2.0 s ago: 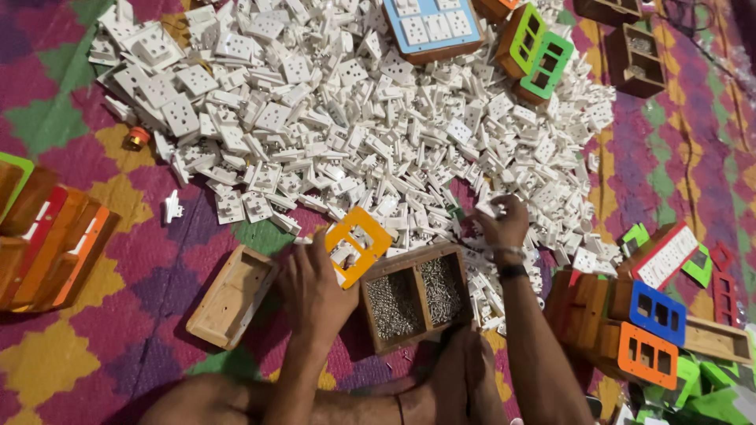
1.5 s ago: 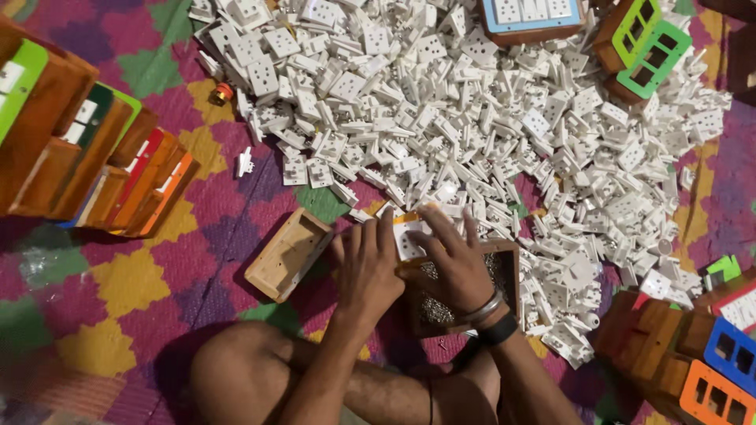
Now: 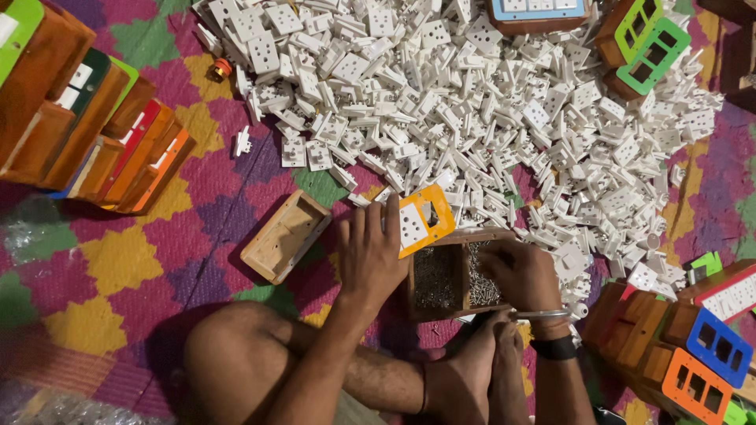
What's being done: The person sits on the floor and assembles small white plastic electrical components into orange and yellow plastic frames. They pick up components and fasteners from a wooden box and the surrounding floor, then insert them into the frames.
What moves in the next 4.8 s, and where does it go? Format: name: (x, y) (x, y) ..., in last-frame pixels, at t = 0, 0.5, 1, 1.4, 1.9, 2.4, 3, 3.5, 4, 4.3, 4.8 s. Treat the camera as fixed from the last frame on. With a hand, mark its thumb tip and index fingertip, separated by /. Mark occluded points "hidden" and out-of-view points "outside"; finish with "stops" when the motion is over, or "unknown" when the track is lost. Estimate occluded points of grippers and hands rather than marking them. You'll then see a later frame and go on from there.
yellow plastic switch frame: (419, 223) (420, 224) (419, 221) (416, 221) (431, 230) (433, 228) (431, 233) (439, 211) (400, 198) (405, 202) (422, 212)
white five-hole socket module: (410, 226) (413, 229) (410, 225) (406, 226) (422, 235) (426, 246) (428, 236) (434, 214) (401, 197) (407, 201) (423, 212)
left hand: (406, 246)/(390, 194) (390, 245)/(392, 201) (408, 240)/(388, 194) (411, 245)/(384, 193) (403, 247)/(405, 200) (403, 249)/(415, 209) (420, 260)/(412, 206) (431, 243)/(424, 210) (365, 206)/(385, 194) (370, 210)/(399, 201) (390, 219)/(409, 210)
right hand: (486, 259)/(486, 256) (427, 251)/(421, 245) (454, 245)/(463, 249) (474, 271)/(476, 265) (470, 246)/(470, 241) (432, 235)/(435, 228) (462, 223)/(464, 206) (490, 211)/(476, 214) (420, 282)/(417, 277) (425, 278)/(427, 270) (444, 225)/(439, 227)

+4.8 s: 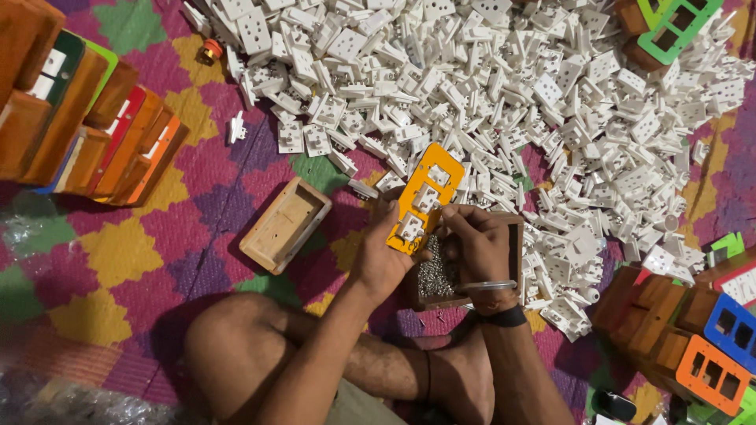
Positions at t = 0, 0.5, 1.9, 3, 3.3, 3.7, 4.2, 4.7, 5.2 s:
yellow plastic switch frame: (425, 198) (423, 200) (409, 196) (408, 191) (415, 196) (438, 208) (446, 204) (454, 211) (455, 207)
white five-hole socket module: (426, 198) (425, 199) (411, 193) (409, 190) (415, 196) (440, 218) (444, 222) (450, 226) (428, 220)
left hand: (392, 205)/(412, 196) (385, 203)/(414, 198) (370, 198)/(405, 191) (378, 198)/(390, 186) (394, 203)/(399, 189) (419, 220)/(428, 208) (425, 224)/(433, 211) (433, 234)/(441, 219) (434, 235)/(441, 217)
right hand: (448, 211)/(443, 213) (445, 209)/(447, 206) (434, 235)/(439, 207) (430, 274)/(432, 271) (443, 255)/(445, 250) (456, 217)/(452, 210) (449, 221)/(452, 213) (461, 213)/(470, 212) (457, 219)/(472, 213)

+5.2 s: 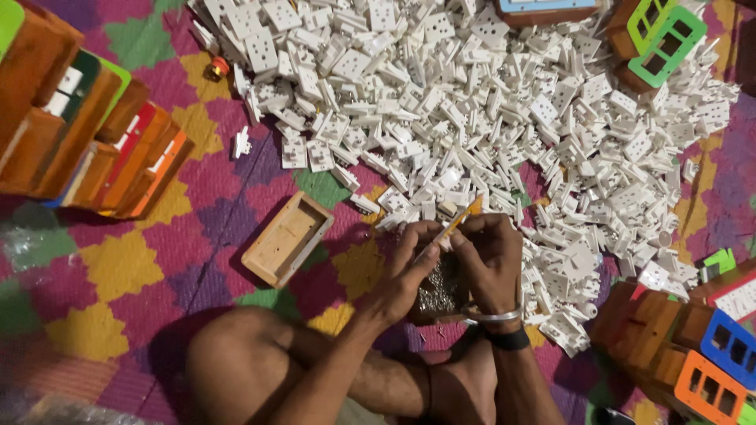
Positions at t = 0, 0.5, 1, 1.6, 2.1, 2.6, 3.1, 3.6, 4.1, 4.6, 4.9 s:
yellow plastic switch frame: (456, 223) (415, 225) (400, 216) (419, 223) (423, 230) (410, 221) (413, 223) (421, 231) (409, 221) (418, 226) (428, 235)
white five-hole socket module: (429, 235) (408, 230) (395, 222) (414, 228) (419, 234) (404, 226) (407, 227) (415, 234) (404, 227) (411, 231) (422, 240)
narrow white switch module: hidden hidden (504, 186) (432, 219) (437, 223) (423, 213) (426, 216) (433, 223) (421, 212) (429, 219) (441, 228)
left hand: (436, 250)/(443, 232) (412, 266)/(391, 197) (407, 245)/(373, 188) (399, 245)/(397, 195) (402, 251)/(404, 200) (404, 246)/(385, 193) (404, 249)/(390, 195) (408, 256)/(401, 202) (411, 251)/(384, 195) (412, 255)/(392, 199) (412, 257)/(408, 205)
right hand: (458, 235)/(472, 229) (454, 218)/(442, 230) (495, 176)/(500, 177) (445, 236)/(440, 243) (446, 241)/(443, 248) (476, 273)/(478, 265) (484, 267)/(480, 264) (443, 243)/(444, 237) (479, 279)/(485, 266) (496, 259)/(495, 250) (469, 238)/(464, 230)

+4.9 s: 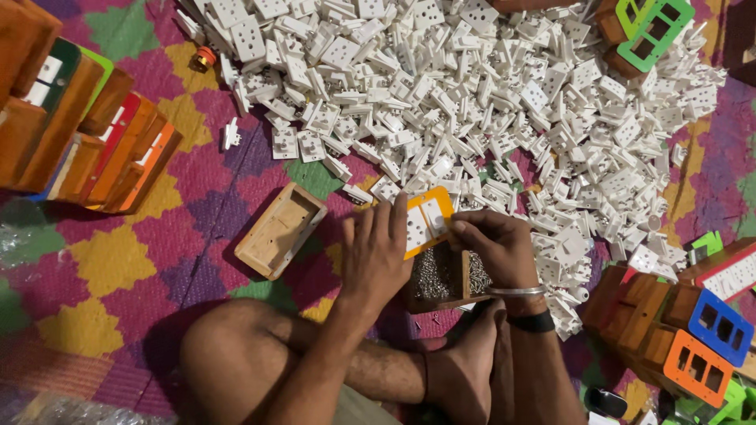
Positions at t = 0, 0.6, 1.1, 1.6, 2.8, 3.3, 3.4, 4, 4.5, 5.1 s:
yellow plastic switch frame: (421, 223) (429, 226) (429, 224) (392, 198) (416, 233) stops
left hand: (405, 246)/(400, 194) (401, 245)/(410, 197) (426, 255)/(447, 223) (400, 214)/(388, 179) (409, 227)/(415, 201) (403, 227)/(413, 201) (402, 226)/(412, 201) (406, 227)/(415, 201) (408, 229)/(416, 203) (407, 229)/(421, 205)
right hand: (461, 225)/(456, 218) (445, 209)/(471, 195) (468, 214)/(461, 202) (422, 275)/(414, 265) (451, 214)/(446, 217) (447, 214)/(453, 217) (446, 215)/(450, 213) (450, 217)/(452, 210) (445, 218)/(452, 219) (445, 216)/(456, 215)

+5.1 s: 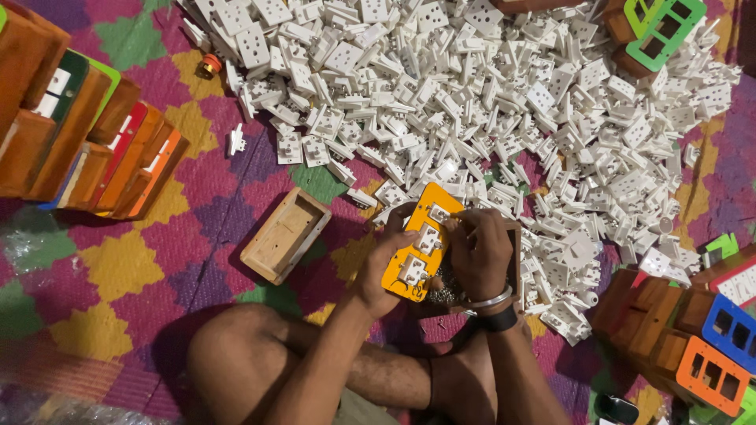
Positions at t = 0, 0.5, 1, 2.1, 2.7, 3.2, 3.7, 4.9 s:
yellow plastic switch frame: (422, 242) (421, 242) (421, 242) (422, 248) (420, 245) (421, 245) (429, 247) (404, 229)
white five-hole socket module: (428, 240) (426, 240) (428, 241) (428, 246) (426, 244) (428, 244) (435, 247) (410, 227)
narrow white switch module: (439, 215) (437, 215) (437, 216) (440, 221) (437, 219) (437, 219) (445, 223) (417, 202)
left hand: (411, 234)/(426, 210) (411, 236)/(420, 209) (415, 239)/(420, 210) (406, 235)/(438, 234) (410, 239)/(419, 214) (417, 240)/(424, 214) (425, 248)/(431, 216) (398, 230)/(395, 196)
right hand: (450, 220)/(461, 219) (452, 227)/(452, 218) (452, 228)/(455, 217) (449, 236)/(462, 236) (453, 230)/(457, 224) (451, 229)/(456, 224) (456, 222)/(461, 239) (427, 281)/(435, 278)

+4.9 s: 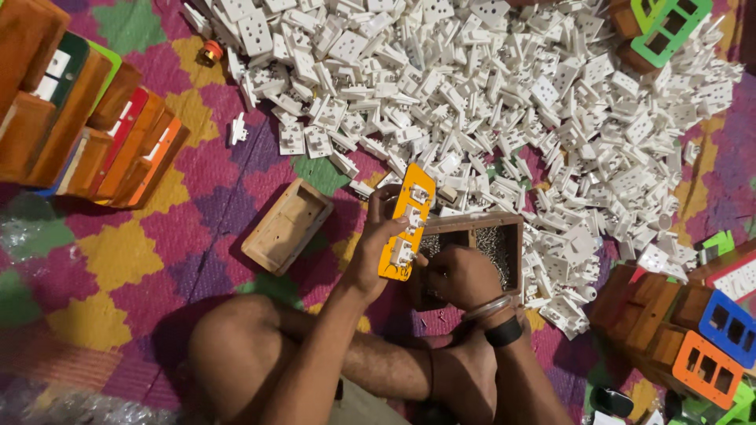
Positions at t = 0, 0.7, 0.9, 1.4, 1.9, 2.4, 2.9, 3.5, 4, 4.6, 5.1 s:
yellow plastic switch frame: (408, 222) (426, 238) (426, 238) (421, 238) stops
white five-hole socket module: (413, 220) (433, 235) (433, 236) (426, 237) (430, 241) (427, 234) (428, 234) (430, 237) (428, 236) (429, 241) (424, 236)
narrow white switch module: (421, 195) (445, 213) (444, 214) (438, 211) (443, 216) (438, 209) (439, 210) (441, 214) (439, 212) (442, 215) (436, 210)
left hand: (402, 222)/(398, 188) (427, 237)/(430, 209) (427, 239)/(431, 210) (412, 233)/(427, 211) (411, 234)/(433, 227) (411, 234)/(421, 206) (412, 237)/(422, 205) (421, 239)/(428, 209) (413, 235)/(423, 208) (408, 234)/(437, 234) (403, 232)/(433, 232)
right hand: (428, 275)/(436, 272) (463, 223)/(456, 226) (461, 224)/(455, 228) (454, 220)/(458, 223) (458, 220)/(462, 224) (464, 222)/(460, 220) (466, 223)/(461, 218) (465, 221)/(457, 219) (460, 221)/(455, 219) (458, 224)/(467, 223) (451, 225)/(456, 216)

